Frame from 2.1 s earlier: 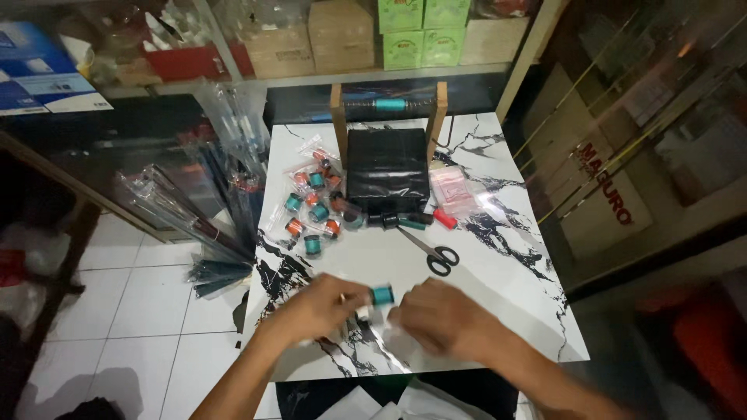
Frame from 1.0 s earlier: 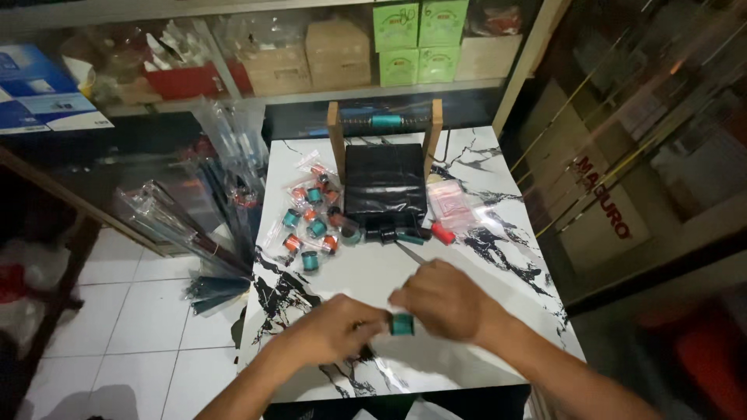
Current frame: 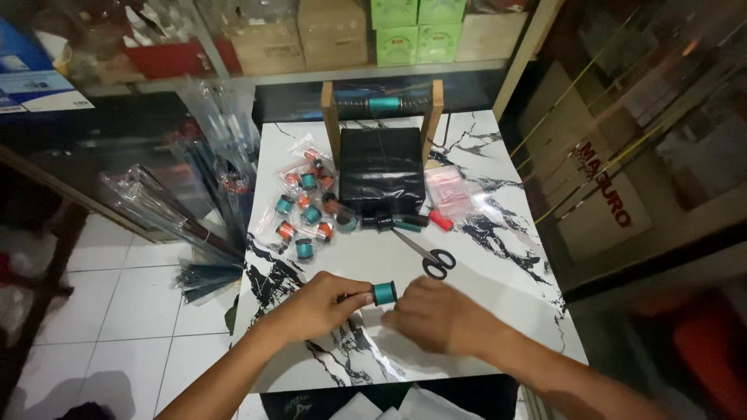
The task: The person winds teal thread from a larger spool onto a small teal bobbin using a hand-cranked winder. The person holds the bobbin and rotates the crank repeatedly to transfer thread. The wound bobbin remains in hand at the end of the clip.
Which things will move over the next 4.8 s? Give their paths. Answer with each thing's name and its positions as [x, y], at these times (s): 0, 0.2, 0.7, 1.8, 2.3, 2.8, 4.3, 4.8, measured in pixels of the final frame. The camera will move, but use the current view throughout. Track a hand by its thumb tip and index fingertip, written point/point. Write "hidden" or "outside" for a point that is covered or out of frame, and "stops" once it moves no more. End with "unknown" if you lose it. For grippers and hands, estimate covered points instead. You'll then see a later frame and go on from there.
small teal thread bobbin: [384, 293] [396, 305] [397, 304] [397, 317] [390, 310] [379, 306] [372, 282] [371, 276]
left hand: [369, 299]/[360, 315] [381, 309]/[374, 324] [380, 310]/[394, 314] [373, 320]/[390, 314] [369, 314]/[386, 305] [360, 305]/[378, 295] [350, 288]/[365, 283] [353, 278]/[364, 280]
right hand: [395, 321]/[386, 324] [395, 273]/[392, 270] [405, 274]/[401, 273] [400, 263]/[390, 260] [405, 274]/[386, 269] [400, 291]/[381, 291] [390, 325]/[383, 325] [386, 320]/[386, 323]

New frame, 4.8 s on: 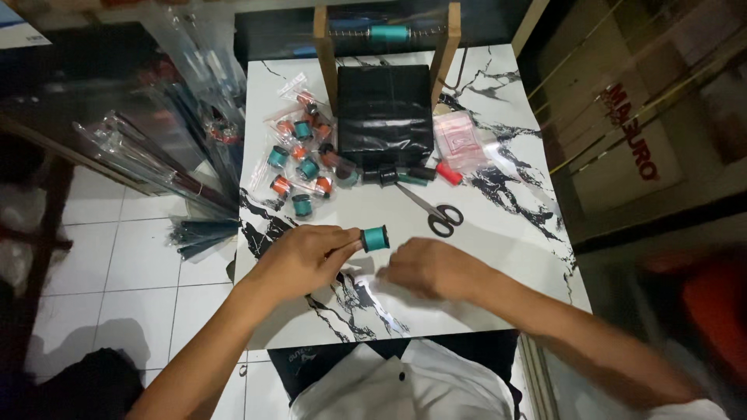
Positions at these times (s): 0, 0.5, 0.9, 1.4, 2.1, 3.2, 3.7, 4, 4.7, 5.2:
small teal thread bobbin: [375, 238] [388, 261] [390, 299] [347, 233] [409, 282] [373, 226] [378, 227] [387, 259] [394, 274] [388, 268]
left hand: [355, 241]/[366, 243] [366, 268]/[378, 256] [368, 303]/[383, 294] [334, 251]/[347, 233] [390, 289]/[399, 282] [362, 237]/[373, 232] [367, 236]/[361, 256] [373, 266]/[382, 271] [383, 276]/[385, 289] [371, 270]/[378, 287]
right hand: [390, 281]/[389, 284] [402, 265]/[400, 270] [398, 272]/[389, 274] [383, 288]/[369, 279] [427, 257]/[420, 261] [393, 269]/[396, 269] [394, 263]/[389, 268] [401, 257]/[400, 262] [405, 234]/[402, 237] [414, 242]/[403, 245]

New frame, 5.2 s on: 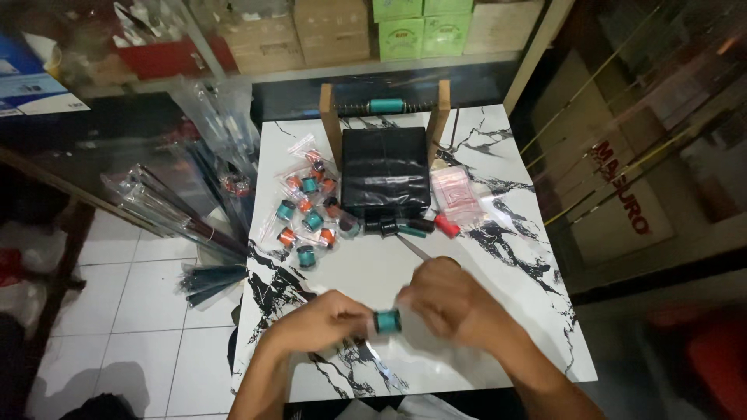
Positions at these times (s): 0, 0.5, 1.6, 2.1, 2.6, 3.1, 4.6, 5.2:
small teal thread bobbin: [388, 321] [379, 313] [381, 327] [375, 292] [367, 278] [363, 296] [376, 301] [379, 309]
left hand: [372, 323]/[378, 341] [360, 319]/[370, 333] [363, 329]/[375, 325] [357, 304]/[370, 298] [358, 291]/[369, 297] [346, 313]/[360, 308] [359, 312]/[371, 309] [363, 319]/[373, 319]
right hand: [411, 299]/[400, 302] [404, 309]/[392, 316] [394, 320]/[392, 324] [395, 320]/[383, 323] [389, 329]/[382, 325] [385, 320]/[383, 326] [385, 316]/[392, 326] [385, 317]/[398, 327]

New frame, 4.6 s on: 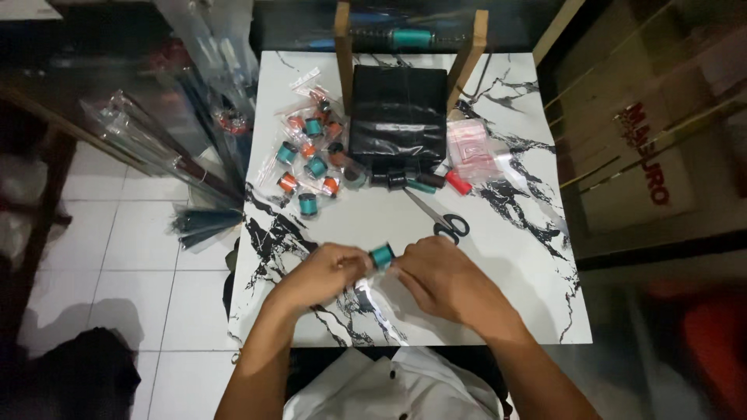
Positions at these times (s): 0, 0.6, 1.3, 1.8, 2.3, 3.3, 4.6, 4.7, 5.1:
small teal thread bobbin: [382, 255] [384, 264] [389, 264] [375, 245] [390, 281] [379, 246] [390, 245] [390, 245] [407, 279]
left hand: [363, 265]/[376, 263] [367, 272]/[377, 273] [374, 273]/[382, 276] [363, 257]/[373, 257] [372, 284]/[385, 288] [365, 257]/[376, 261] [373, 258]/[382, 250] [375, 258]/[385, 250] [386, 287]/[400, 279]
right hand: [395, 271]/[401, 282] [393, 272]/[405, 282] [405, 253]/[404, 266] [395, 258]/[398, 272] [395, 259]/[398, 272] [390, 266]/[390, 274] [402, 260]/[398, 269] [400, 274]/[398, 284] [405, 252]/[410, 260]

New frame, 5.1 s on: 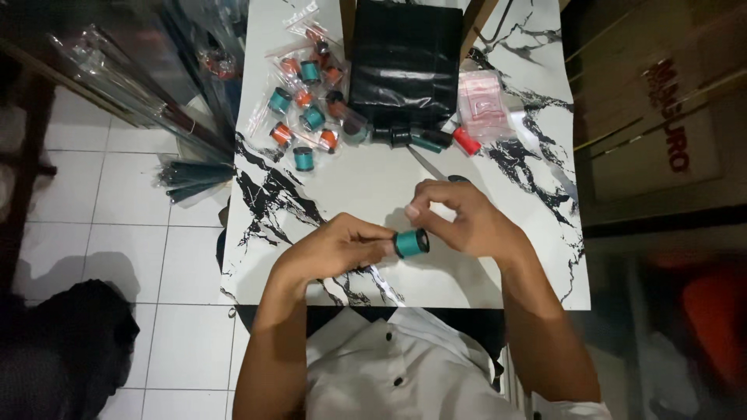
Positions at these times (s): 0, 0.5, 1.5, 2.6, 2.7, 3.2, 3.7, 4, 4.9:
small teal thread bobbin: [410, 243] [383, 197] [393, 198] [396, 192] [377, 163] [387, 171] [389, 175] [397, 238] [370, 195]
left hand: [388, 250]/[403, 243] [364, 209]/[376, 202] [375, 210]/[396, 207] [370, 199]/[388, 196] [355, 173]/[369, 168] [362, 180]/[380, 174] [364, 181]/[383, 174] [373, 227]/[390, 226] [354, 202]/[358, 216]
right hand: [410, 214]/[416, 223] [393, 237]/[405, 252] [413, 205]/[405, 207] [416, 212]/[414, 217] [400, 225]/[404, 229] [404, 223]/[391, 223] [403, 220]/[392, 219] [418, 192]/[402, 188] [391, 250]/[382, 252]

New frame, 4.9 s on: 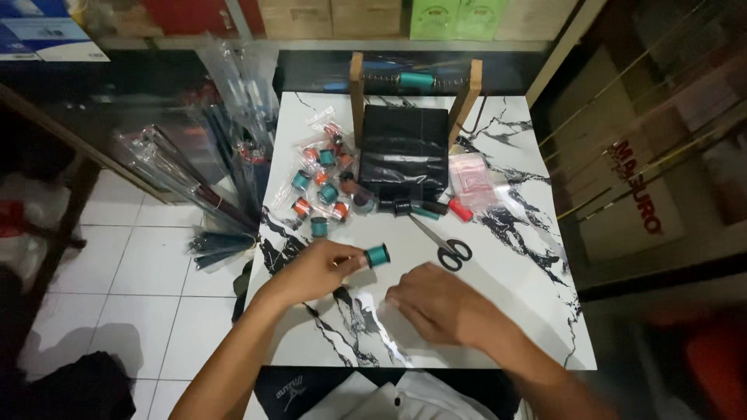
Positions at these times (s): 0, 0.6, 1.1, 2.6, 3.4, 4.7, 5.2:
small teal thread bobbin: [377, 255] [379, 280] [380, 281] [381, 299] [378, 293] [389, 298] [392, 297]
left hand: [363, 261]/[367, 275] [360, 285]/[373, 285] [361, 288]/[374, 279] [356, 306]/[373, 294] [360, 298]/[370, 288] [365, 304]/[386, 291] [365, 302]/[384, 292]
right hand: [396, 304]/[388, 307] [400, 337]/[408, 345] [387, 361]/[386, 367] [391, 308]/[389, 315] [385, 333]/[392, 339] [405, 264]/[395, 263] [413, 263]/[399, 258]

